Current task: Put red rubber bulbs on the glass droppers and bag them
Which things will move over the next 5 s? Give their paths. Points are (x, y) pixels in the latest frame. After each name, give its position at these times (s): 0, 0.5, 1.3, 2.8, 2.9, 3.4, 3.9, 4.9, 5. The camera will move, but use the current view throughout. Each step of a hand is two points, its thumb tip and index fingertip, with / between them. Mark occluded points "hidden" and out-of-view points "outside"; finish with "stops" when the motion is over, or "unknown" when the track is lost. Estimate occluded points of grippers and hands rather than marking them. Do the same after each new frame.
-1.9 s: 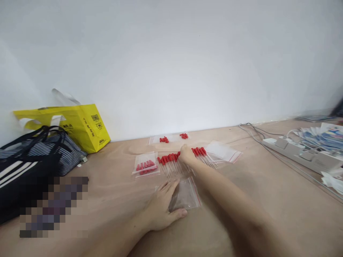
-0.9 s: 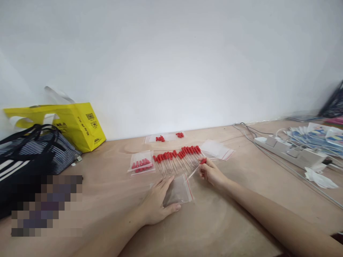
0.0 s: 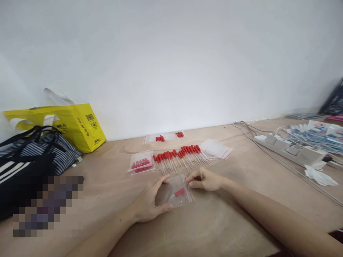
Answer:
glass dropper with red bulb: hidden hidden (199, 166) (182, 185) (180, 187) (174, 192) stops
glass dropper with red bulb: hidden hidden hidden hidden hidden hidden hidden (195, 167) (189, 173)
right hand: (188, 184)/(185, 187) (184, 166)/(185, 165) (196, 176)/(194, 167) (187, 183)/(189, 180) (185, 185)/(185, 183) (185, 163)/(183, 163) (170, 159)/(170, 158) (196, 162)/(199, 160) (193, 164)/(194, 164)

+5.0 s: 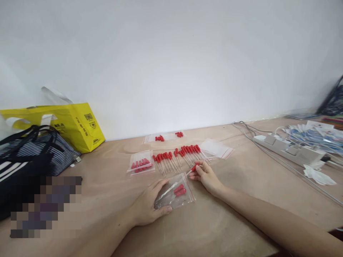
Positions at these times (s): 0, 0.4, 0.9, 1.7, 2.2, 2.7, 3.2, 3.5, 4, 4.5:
glass dropper with red bulb: (189, 173) (177, 185) (174, 187) stops
glass dropper with red bulb: hidden hidden hidden (179, 157) (200, 169) (195, 179) (186, 192) (180, 195) (177, 198) (177, 198)
right hand: (193, 164)/(194, 164) (181, 179)/(184, 181) (182, 163)/(179, 164) (177, 159)/(181, 161) (199, 164)/(202, 159) (194, 179)/(199, 172) (195, 189)/(192, 188) (189, 194)/(187, 193) (183, 164)/(183, 164) unknown

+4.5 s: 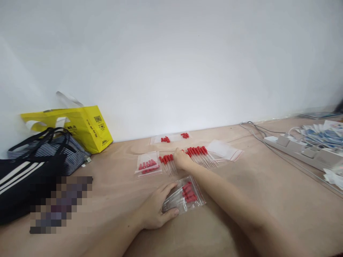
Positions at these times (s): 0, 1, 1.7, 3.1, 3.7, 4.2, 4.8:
clear zip bag: (185, 196) (185, 194) (185, 194) (185, 194) (183, 190) (179, 182) (179, 181)
glass dropper with red bulb: hidden (201, 169) (184, 186) (186, 186) hidden hidden hidden
left hand: (177, 213)/(179, 185) (176, 211)/(178, 182) (176, 211)/(178, 181) (170, 191)/(175, 187) (182, 220)/(185, 214) (173, 202)/(173, 202) (173, 197)/(175, 197)

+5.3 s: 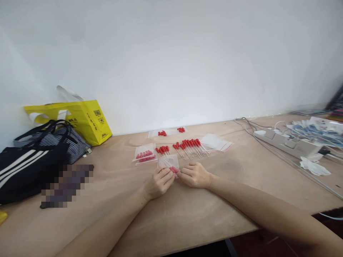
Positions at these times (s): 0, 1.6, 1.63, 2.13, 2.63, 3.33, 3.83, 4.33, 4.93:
clear zip bag: (169, 165) (168, 169) (168, 170) (148, 172) (135, 156) (137, 154) (132, 155) stops
clear zip bag: hidden hidden hidden (215, 142) (215, 142) (211, 142) (176, 161) (177, 177) (175, 175)
left hand: (174, 177)/(176, 177) (158, 173)/(158, 171) (158, 170)/(156, 169) (142, 168)/(136, 161) (129, 155)/(125, 154) (129, 154)/(128, 153) (151, 165)/(155, 160) (176, 191)/(177, 168) (174, 193)/(173, 166)
right hand: (180, 176)/(181, 177) (170, 180)/(172, 181) (170, 181)/(171, 182) (191, 165)/(190, 163) (215, 139)/(219, 138) (212, 139)/(211, 142) (188, 165)/(185, 167) (183, 172)/(183, 173) (187, 183)/(176, 185)

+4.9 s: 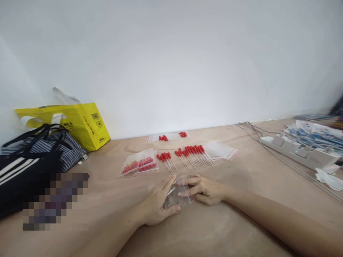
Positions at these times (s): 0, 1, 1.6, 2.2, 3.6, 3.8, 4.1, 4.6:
glass dropper with red bulb: hidden (169, 162) (189, 154) (189, 174) (173, 188) stops
glass dropper with red bulb: hidden hidden hidden (165, 161) (161, 160) (164, 157) (200, 152) (201, 171)
left hand: (178, 209)/(176, 177) (175, 205)/(176, 180) (174, 204)/(175, 179) (174, 202)/(173, 177) (161, 211)/(164, 184) (160, 210)/(163, 184) (162, 209)/(165, 184) (163, 203)/(166, 182)
right hand: (192, 197)/(180, 200) (165, 159)/(167, 155) (191, 146)/(190, 144) (192, 172)/(196, 169) (165, 163)/(163, 161) (167, 161)/(165, 153) (196, 157)/(200, 139) (200, 163)/(202, 165)

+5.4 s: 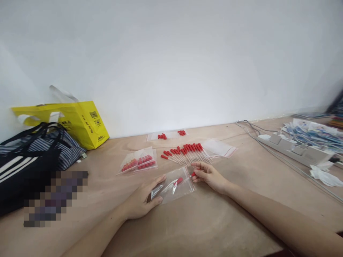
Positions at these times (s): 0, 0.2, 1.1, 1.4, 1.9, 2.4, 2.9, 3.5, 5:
glass dropper with red bulb: (188, 178) (184, 180) (174, 186) stops
glass dropper with red bulb: hidden hidden hidden (169, 157) (193, 150) (195, 169) (180, 185) (176, 187) (176, 187)
glass dropper with red bulb: hidden hidden hidden hidden (168, 157) (168, 157) (168, 157) (168, 157) (198, 165)
right hand: (193, 170)/(193, 167) (189, 177)/(191, 174) (181, 159)/(179, 159) (164, 161)/(164, 156) (193, 143)/(191, 146) (197, 161)/(200, 160) (188, 181)/(187, 175) (185, 165)/(186, 166) (199, 158)/(203, 158)

